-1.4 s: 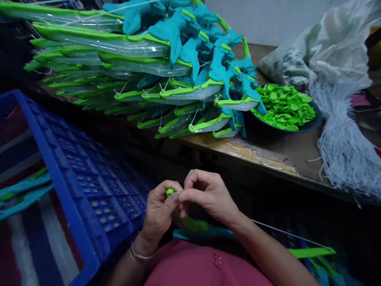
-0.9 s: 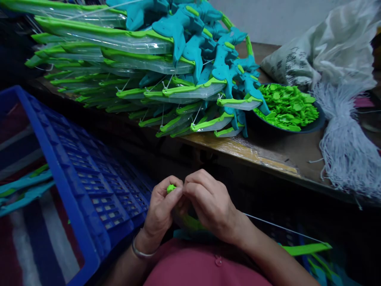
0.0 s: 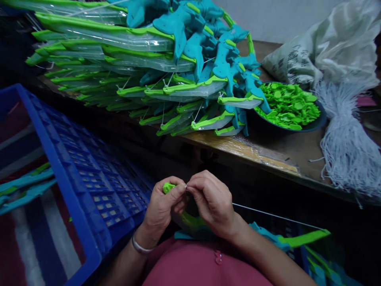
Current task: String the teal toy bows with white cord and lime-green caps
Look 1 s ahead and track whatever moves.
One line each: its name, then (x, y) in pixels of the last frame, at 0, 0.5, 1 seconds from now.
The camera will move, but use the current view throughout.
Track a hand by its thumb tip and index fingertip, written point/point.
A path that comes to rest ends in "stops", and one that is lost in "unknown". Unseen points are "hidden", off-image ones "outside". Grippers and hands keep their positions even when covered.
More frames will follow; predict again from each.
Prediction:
right hand: (191, 188)/(188, 193) (186, 191)/(185, 188) (200, 191)/(196, 196)

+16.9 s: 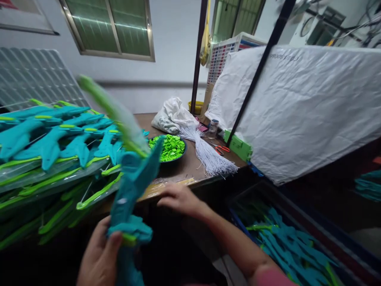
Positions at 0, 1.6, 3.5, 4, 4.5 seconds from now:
teal and green toy bow: (128, 230) (150, 220) (150, 267) (151, 267) (154, 260)
lime-green cap: (128, 238) (145, 219) (152, 271) stops
white cord: hidden (202, 174) (199, 239) (199, 242) (198, 243)
left hand: (125, 225)/(122, 216) (157, 234)/(167, 221) (139, 276)/(144, 270) stops
right hand: (159, 205)/(163, 196) (200, 184)/(202, 186) (211, 191)/(208, 192) (212, 189)/(208, 189) (211, 188)/(207, 188)

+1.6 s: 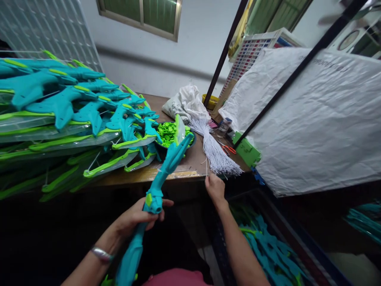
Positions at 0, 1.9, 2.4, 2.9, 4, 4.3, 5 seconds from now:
teal and green toy bow: (154, 202) (142, 242) (142, 243) (148, 238) (160, 233) (158, 236) (140, 271)
lime-green cap: (149, 199) (143, 246) (143, 248) (144, 248) (160, 238) (159, 239) hidden
white cord: (207, 168) (194, 229) (193, 231) (192, 231) (182, 254) hidden hidden
left hand: (159, 216)/(169, 206) (131, 248)/(136, 244) (130, 248)/(134, 243) (130, 249)/(134, 244) (124, 228)/(125, 218) (73, 223)/(67, 224) (105, 237)/(105, 240)
right hand: (202, 178)/(203, 180) (214, 187)/(210, 187) (214, 185)/(209, 184) (213, 184)/(209, 183) (212, 188)/(216, 196) unknown

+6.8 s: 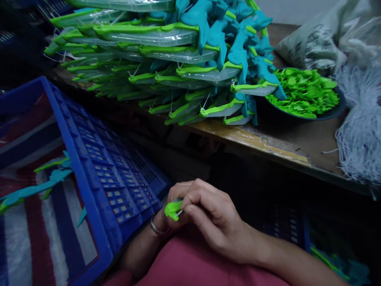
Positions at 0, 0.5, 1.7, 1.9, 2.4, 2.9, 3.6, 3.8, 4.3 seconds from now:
teal and green toy bow: (185, 226) (189, 209) (220, 218) (217, 219) (218, 220) (210, 217) (203, 214) stops
white cord: (179, 213) (181, 195) (268, 209) (258, 204) (257, 205) (253, 203) (240, 199) (239, 198) (244, 200)
right hand: (188, 206)/(182, 217) (190, 195)/(180, 194) (206, 153)/(205, 158) (194, 164)/(196, 171) (183, 168)/(194, 171) (195, 169)/(188, 172) (191, 168)/(185, 168) (192, 168)/(183, 167) (191, 166)/(188, 169)

